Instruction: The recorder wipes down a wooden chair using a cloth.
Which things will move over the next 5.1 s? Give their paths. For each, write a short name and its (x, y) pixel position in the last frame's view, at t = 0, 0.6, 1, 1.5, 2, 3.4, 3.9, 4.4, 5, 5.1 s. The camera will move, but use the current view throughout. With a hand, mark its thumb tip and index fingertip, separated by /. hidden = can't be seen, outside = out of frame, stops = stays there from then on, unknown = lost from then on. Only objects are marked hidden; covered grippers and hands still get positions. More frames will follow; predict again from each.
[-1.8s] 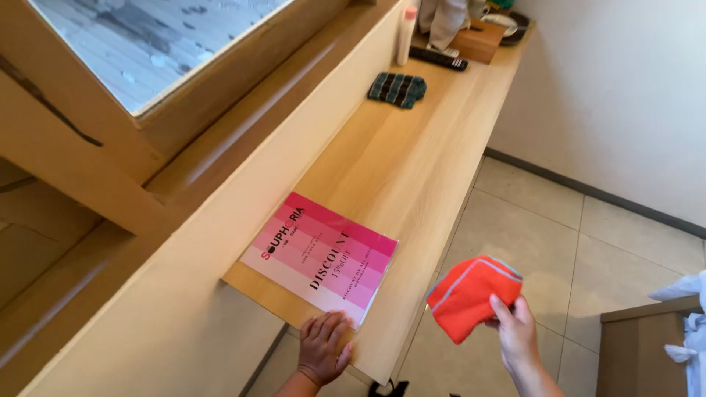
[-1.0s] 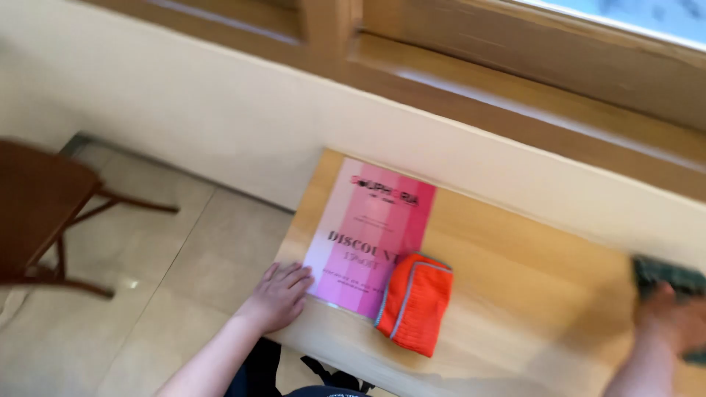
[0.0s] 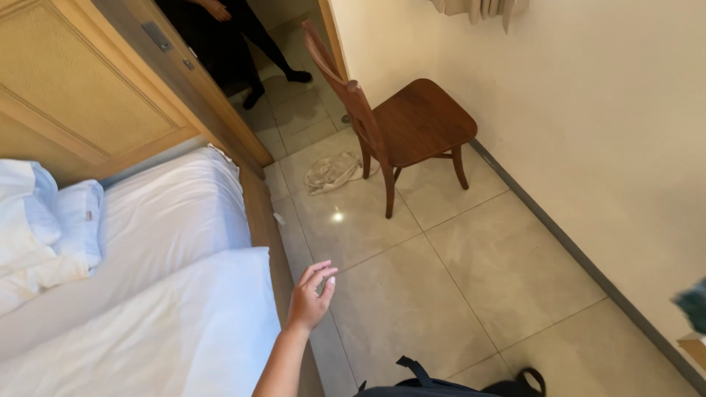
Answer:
blue plaid cloth: (693, 305) (347, 109) (331, 58) (422, 2) (475, 30) (408, 142) (433, 119) (410, 23) (399, 0) (403, 2)
dark wooden chair: (403, 127) (403, 127) (403, 127) (408, 93) (425, 108) (458, 174) (456, 169) (462, 156) stops
left hand: (334, 277)/(336, 268) (290, 157)/(282, 143) (305, 90)/(298, 83) (342, 28)/(347, 29) (348, 53)/(360, 75) (453, 53)/(438, 78) (443, 57)/(429, 85) (437, 66)/(427, 85) (433, 76)/(429, 89) (433, 78)/(429, 91)
right hand: (662, 247)/(677, 237) (359, 128)/(363, 114) (353, 94)/(351, 83) (441, 40)/(463, 28) (491, 68)/(505, 65) (404, 250)/(421, 244) (430, 219)/(431, 239) (409, 125)/(408, 119) (413, 81)/(422, 86) (412, 83)/(420, 93)

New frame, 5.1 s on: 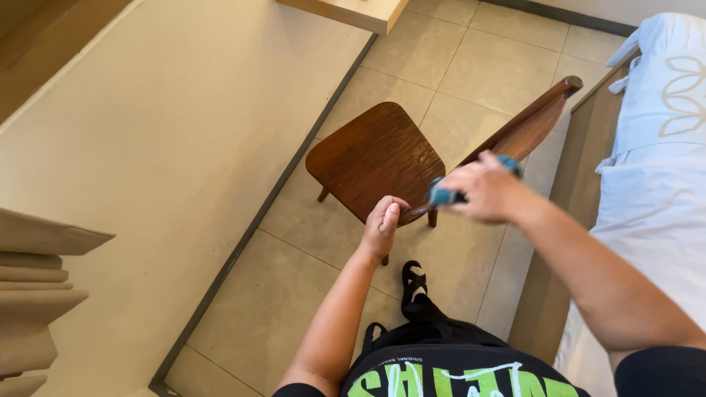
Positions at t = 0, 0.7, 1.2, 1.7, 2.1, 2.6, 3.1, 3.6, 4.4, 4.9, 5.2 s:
blue plaid cloth: (469, 185) (505, 151) (500, 159) (485, 175) (540, 126) (538, 127) (506, 145) (538, 141) (601, 129) (515, 129) (487, 149)
dark wooden chair: (408, 171) (438, 157) (438, 149) (436, 148) (448, 151) (463, 144) (464, 138) (479, 138) (440, 158) (419, 169) (408, 175)
left hand: (395, 206)/(403, 208) (402, 197)/(397, 175) (406, 177)/(395, 165) (404, 180)/(394, 165) (409, 180)/(396, 165) (411, 178)/(400, 168) (413, 177)/(414, 184) (419, 176)/(418, 190) unknown
right hand: (447, 201)/(448, 186) (468, 163)/(473, 163) (460, 174)/(468, 170) (455, 179)/(464, 176) (508, 126)/(524, 132) (524, 129)/(530, 120) (509, 156)/(516, 140) (539, 162)/(550, 141) (585, 141)/(599, 124) (491, 136)/(519, 126) (469, 155)/(489, 149)

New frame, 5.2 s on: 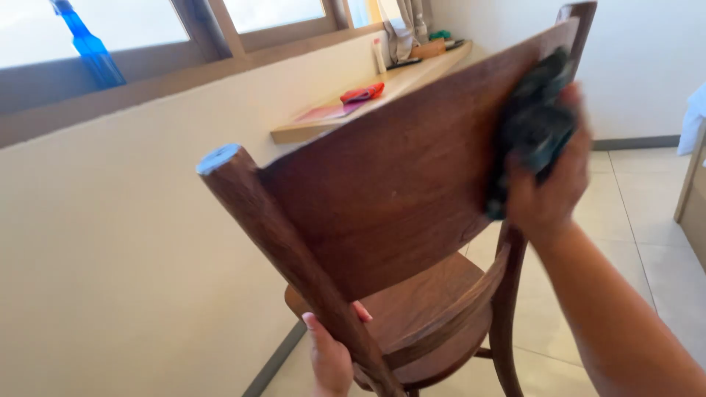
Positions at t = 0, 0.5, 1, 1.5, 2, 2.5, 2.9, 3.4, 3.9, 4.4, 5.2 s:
blue plaid cloth: (535, 127) (477, 176) (432, 273) (464, 231) (483, 265) (493, 267) (443, 312) (414, 339) (411, 340) (423, 318) (285, 235)
dark wooden chair: (414, 254) (418, 320) (414, 346) (417, 348) (430, 317) (434, 310) (438, 285) (421, 340) outside (409, 388) (331, 373)
left hand: (301, 317)/(356, 312) (311, 336)/(364, 332) (307, 336)/(349, 320) (323, 349)/(362, 328) (309, 355)/(351, 331) (307, 365)/(352, 337) (302, 365)/(347, 334) (324, 362)/(358, 320) (342, 363)/(376, 330) (326, 363)/(365, 329) (379, 390)/(374, 348)
right hand: (504, 156)/(538, 123) (455, 207)/(459, 193) (401, 304)/(394, 296) (447, 260)/(442, 236) (458, 284)/(473, 283) (470, 261)/(500, 262) (446, 305)/(464, 294) (395, 341)/(393, 355) (393, 342)/(390, 342) (423, 315)/(432, 307) (294, 311)/(259, 283)

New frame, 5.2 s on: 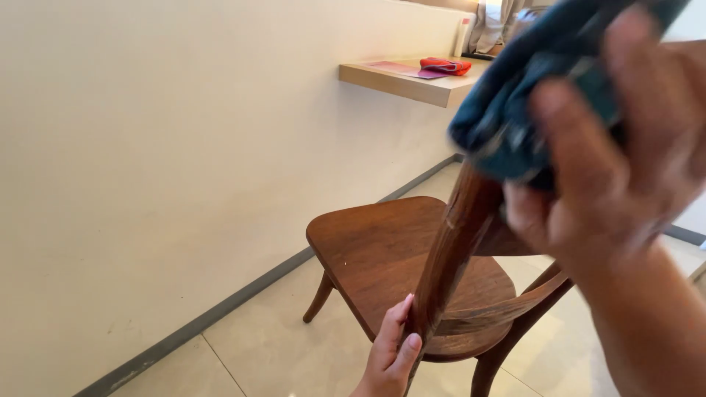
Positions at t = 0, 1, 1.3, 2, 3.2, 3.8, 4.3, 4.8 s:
blue plaid cloth: (546, 94) (532, 156) (442, 306) (433, 306) (418, 285) (464, 302) (504, 309) (514, 309)
dark wooden chair: (452, 270) (440, 265) (440, 265) (440, 265) (440, 265) (440, 265) (521, 231) (528, 234)
left hand: (413, 335)/(412, 299) (330, 325)/(349, 321) (330, 327)/(351, 324) (314, 331)/(335, 331) (329, 333)/(351, 331) (352, 334)/(376, 324) (406, 323)/(400, 300) (403, 327)/(395, 299)
right hand: (476, 187)/(498, 132) (423, 191)/(424, 161) (393, 346)/(407, 288) (405, 338)/(408, 307) (396, 322)/(400, 299) (456, 314)/(466, 306) (480, 318)/(512, 310) (495, 314)/(522, 307)

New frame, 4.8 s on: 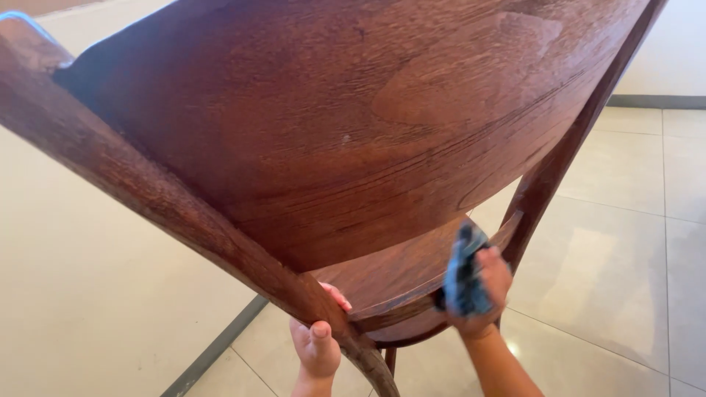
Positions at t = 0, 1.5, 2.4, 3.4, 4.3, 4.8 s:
blue plaid cloth: (466, 273) (697, 36) (569, 178) (585, 128) (502, 298) (508, 271)
dark wooden chair: (381, 221) (403, 219) (410, 208) (436, 211) (439, 206) (436, 216)
left hand: (319, 331)/(329, 292) (299, 334)/(313, 303) (301, 343)/(309, 307) (320, 325)/(324, 288) (315, 325)/(319, 287) (317, 324)/(316, 287)
right hand: (447, 283)/(472, 271) outside (556, 178)/(603, 155) (573, 135)/(614, 112) (503, 291)/(520, 285) (500, 271)/(533, 266)

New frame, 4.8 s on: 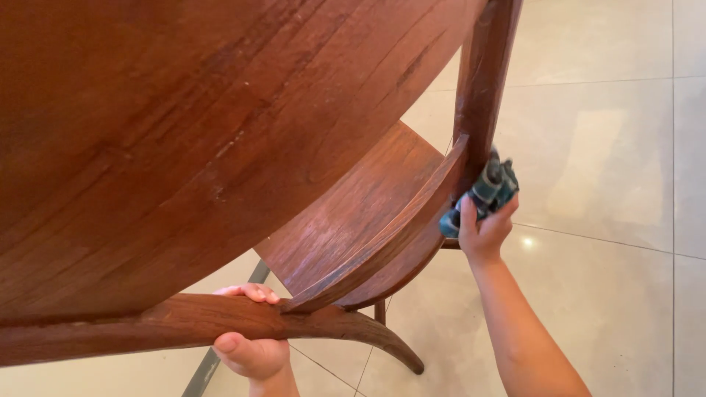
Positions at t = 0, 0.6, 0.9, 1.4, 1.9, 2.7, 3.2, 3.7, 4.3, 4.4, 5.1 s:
blue plaid cloth: (483, 196) (480, 224) (489, 193) (486, 224) (490, 259) (527, 148) (479, 136) (461, 144) (297, 264) (319, 282) (347, 315)
dark wooden chair: (325, 182) (349, 187) (369, 186) (353, 202) (338, 214) (351, 167) (345, 168) (326, 172) (296, 199) (300, 226) (300, 226)
left hand: (221, 347)/(238, 289) (269, 326)/(242, 293) (255, 317)/(250, 293) (196, 318)/(227, 315) (202, 359)/(221, 352) (288, 296)/(266, 258) (282, 299)/(267, 255) (278, 293)/(265, 253) (256, 283)/(266, 246) (241, 298)/(267, 272) (161, 352)/(199, 326)
right hand: (472, 199)/(512, 182) (472, 237)/(498, 226) (480, 203)/(499, 187) (492, 219)/(490, 219) (478, 266)/(499, 260) (518, 166)/(532, 139) (430, 183)/(469, 138) (436, 169)/(460, 141) (300, 305)/(296, 283) (319, 311)/(298, 304) (344, 326)/(333, 317)

